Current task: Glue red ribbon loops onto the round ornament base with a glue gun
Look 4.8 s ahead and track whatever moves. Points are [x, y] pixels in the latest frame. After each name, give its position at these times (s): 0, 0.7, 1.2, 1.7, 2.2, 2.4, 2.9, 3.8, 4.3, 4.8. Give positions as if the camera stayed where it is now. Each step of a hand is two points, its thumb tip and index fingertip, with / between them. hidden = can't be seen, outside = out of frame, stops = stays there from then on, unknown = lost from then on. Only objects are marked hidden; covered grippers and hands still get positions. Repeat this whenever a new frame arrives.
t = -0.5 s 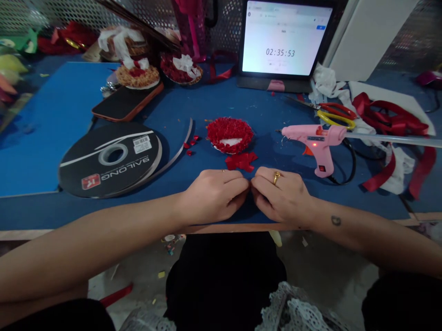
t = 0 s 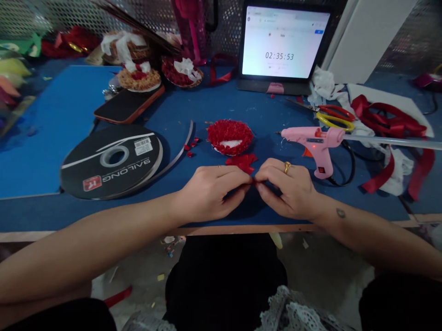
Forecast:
small folded red ribbon loop: [253, 180] [252, 182] [251, 182] [254, 179] [216, 128] [198, 129] [200, 149] stops
small red ribbon piece: hidden hidden hidden hidden hidden hidden hidden [247, 165] [263, 174] [260, 178]
left hand: [246, 185]/[251, 185] [244, 189]/[245, 196] [244, 186]/[245, 192] [245, 181]/[251, 181] [211, 129]/[219, 130] [194, 124]/[201, 126] [203, 125]/[211, 127] [246, 190]/[231, 191] [247, 198]/[245, 191] [250, 207]/[260, 190]
right hand: [261, 184]/[256, 185] [257, 189]/[253, 192] [257, 186]/[254, 190] [260, 180]/[256, 180] [266, 176]/[256, 175] [259, 176]/[257, 173] [253, 165]/[251, 165] [250, 163]/[251, 164] [270, 172]/[271, 174] [268, 178]/[268, 177]

